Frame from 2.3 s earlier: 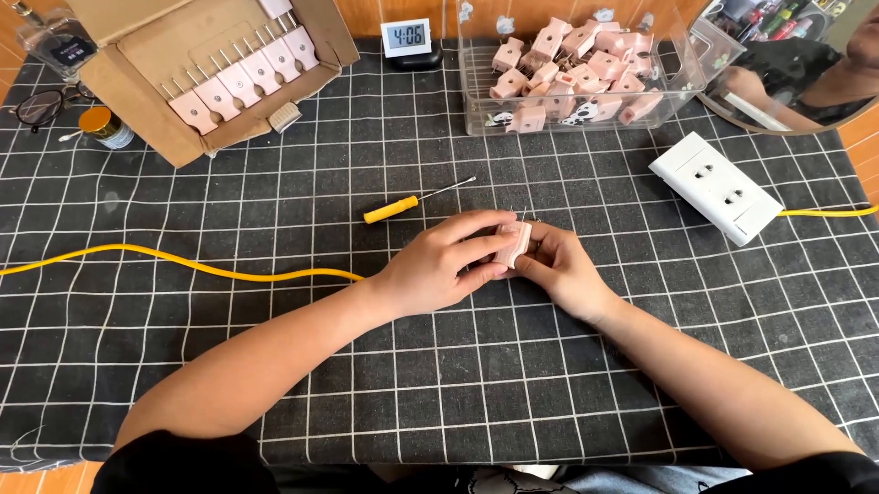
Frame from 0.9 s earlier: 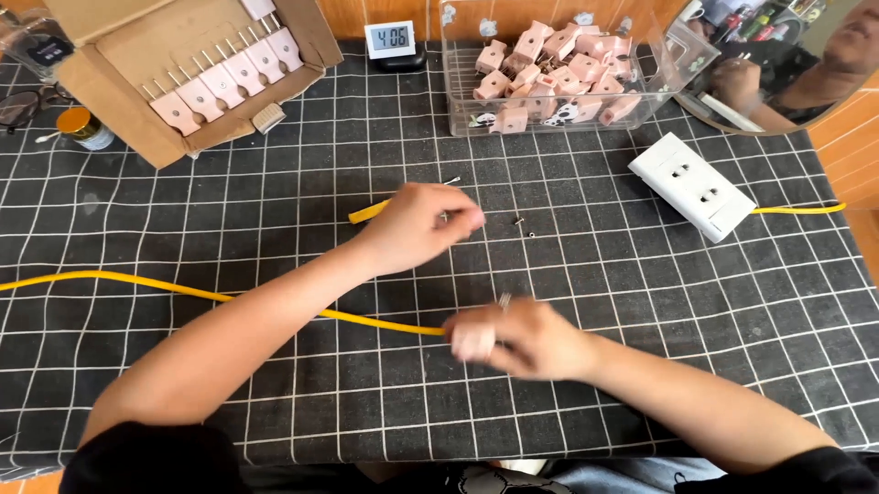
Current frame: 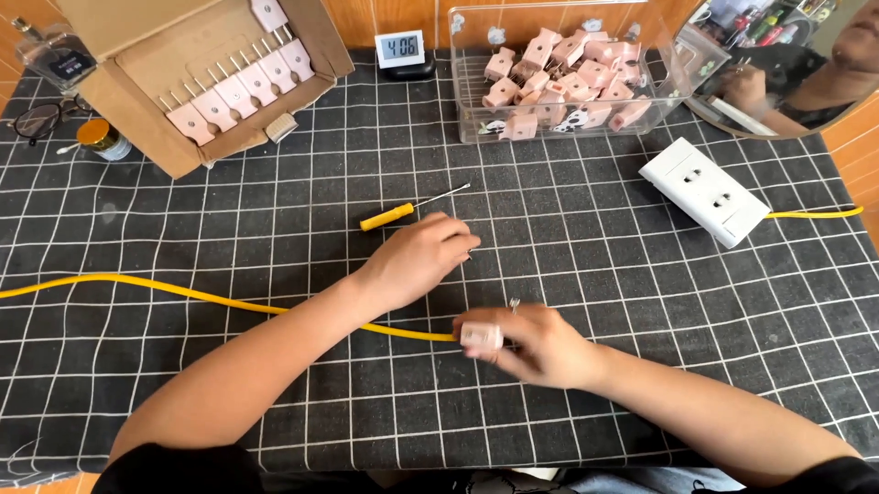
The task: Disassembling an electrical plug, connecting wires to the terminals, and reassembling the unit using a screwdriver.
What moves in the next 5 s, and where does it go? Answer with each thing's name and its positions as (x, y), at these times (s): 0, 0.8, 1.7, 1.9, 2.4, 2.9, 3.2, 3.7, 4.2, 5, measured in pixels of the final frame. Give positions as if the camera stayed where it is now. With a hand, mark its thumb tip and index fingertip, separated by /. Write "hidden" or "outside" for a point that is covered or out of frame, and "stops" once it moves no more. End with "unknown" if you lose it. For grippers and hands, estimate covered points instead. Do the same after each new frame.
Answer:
pink two-pin plug: (481, 336) (511, 259) (502, 253) (499, 257) (479, 234) (475, 238) (486, 255) (495, 263) (487, 253) (526, 219)
yellow plug cable: (227, 302) (234, 306) (227, 297) (228, 298) (234, 295) (228, 294) (223, 297) (230, 298) (224, 297) (233, 281)
tiny metal nut: hidden (478, 252) (477, 254) (457, 257) hidden hidden hidden hidden hidden hidden
left hand: (466, 256)/(470, 248) (453, 256)/(462, 248) (498, 266)/(491, 221) (500, 268)/(497, 248) (482, 232)/(484, 225) (477, 238)/(481, 231) (490, 257)/(490, 245) (498, 268)/(493, 246) (491, 255)/(482, 239) (396, 215)/(415, 190)
right hand: (472, 353)/(458, 325) (498, 255)/(483, 256) (488, 276)/(513, 204) (491, 281)/(519, 204) (482, 285)/(509, 199) (499, 260)/(493, 257) (511, 249)/(511, 245) (502, 245)/(497, 256) (507, 246)/(485, 251) (518, 232)/(518, 225)

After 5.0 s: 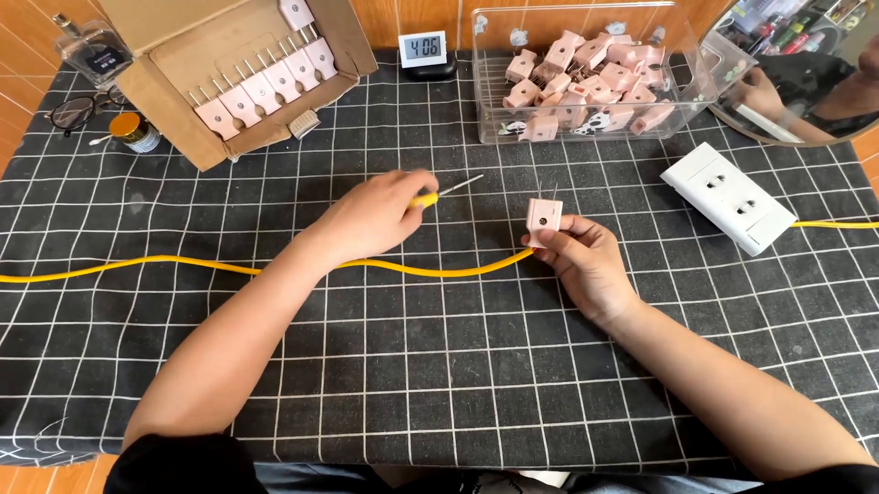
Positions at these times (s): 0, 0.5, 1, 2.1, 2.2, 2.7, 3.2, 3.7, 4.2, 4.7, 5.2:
pink two-pin plug: (544, 220) (540, 223) (538, 222) (525, 226) stops
yellow-handled screwdriver: (429, 199) (473, 236) (471, 240) (483, 251) (475, 246) (486, 246) (480, 244) (470, 237) (479, 246) (466, 238) (466, 234)
left hand: (415, 212)/(434, 188) (473, 239)/(479, 228) (477, 235)/(467, 243) (485, 262)/(477, 267) (502, 275)/(475, 222) (490, 259)/(486, 257) (476, 256)/(480, 242) (486, 250)/(464, 224) (475, 253)/(470, 261) (486, 248)/(460, 226) (477, 247)/(460, 221)
right hand: (536, 232)/(536, 226) (530, 236)/(533, 227) (527, 236)/(530, 227) (513, 244)/(524, 230) (515, 238)/(524, 227) (514, 240)/(524, 227) (515, 239)/(523, 228) (514, 238)/(524, 226) (510, 244)/(522, 231) (515, 239)/(523, 228) (516, 236)/(524, 227)

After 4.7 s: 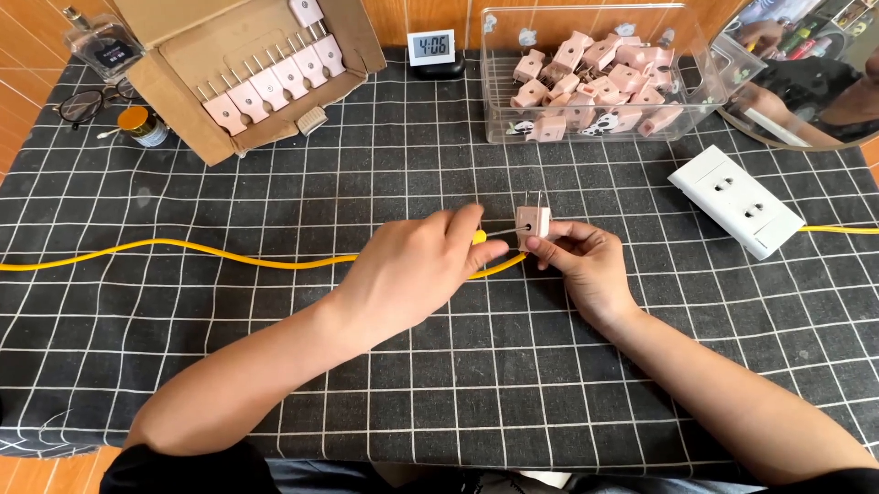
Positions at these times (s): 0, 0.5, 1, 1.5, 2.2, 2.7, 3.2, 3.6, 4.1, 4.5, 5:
pink two-pin plug: (532, 225) (535, 224) (535, 224) (533, 225) (535, 224) (547, 225) (553, 240) (534, 272) (475, 198) (484, 211) (494, 248)
yellow plug cable: (261, 262) (261, 263) (260, 263) (261, 263) (262, 264) (252, 265) (272, 282) (271, 262) (230, 309) (231, 301) (247, 293)
yellow-handled screwdriver: (479, 237) (479, 234) (492, 237) (479, 231) (465, 222) (415, 175) (414, 184) stops
white power socket strip: (736, 202) (736, 202) (736, 202) (736, 202) (736, 202) (736, 202) (736, 202) (736, 202) (736, 202) (582, 227) (515, 261)
left hand: (496, 248)/(470, 225) (488, 247)/(470, 220) (487, 244)/(481, 255) (498, 238)/(475, 210) (482, 236)/(497, 209) (410, 182)/(418, 166) (538, 380)/(543, 363) (530, 286)/(539, 239) (469, 203)/(467, 184) (480, 214)/(481, 192) (500, 261)/(505, 239)
right hand: (523, 239)/(531, 228) (524, 237)/(532, 228) (524, 240)/(534, 232) (524, 239)/(534, 229) (525, 236)/(533, 228) (537, 238)/(534, 218) (561, 233)/(533, 217) (547, 243)/(521, 268) (714, 241)/(794, 161) (607, 273)/(616, 210) (534, 305)/(537, 230)

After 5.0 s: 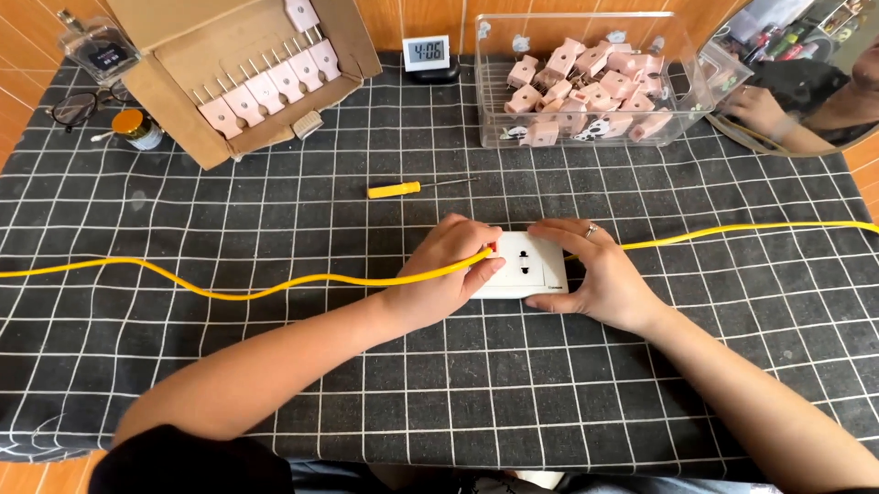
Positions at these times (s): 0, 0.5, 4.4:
yellow plug cable: (247, 296) (256, 294) (265, 293)
left hand: (496, 264)/(501, 242) (484, 306)/(493, 215) (481, 294)/(487, 229)

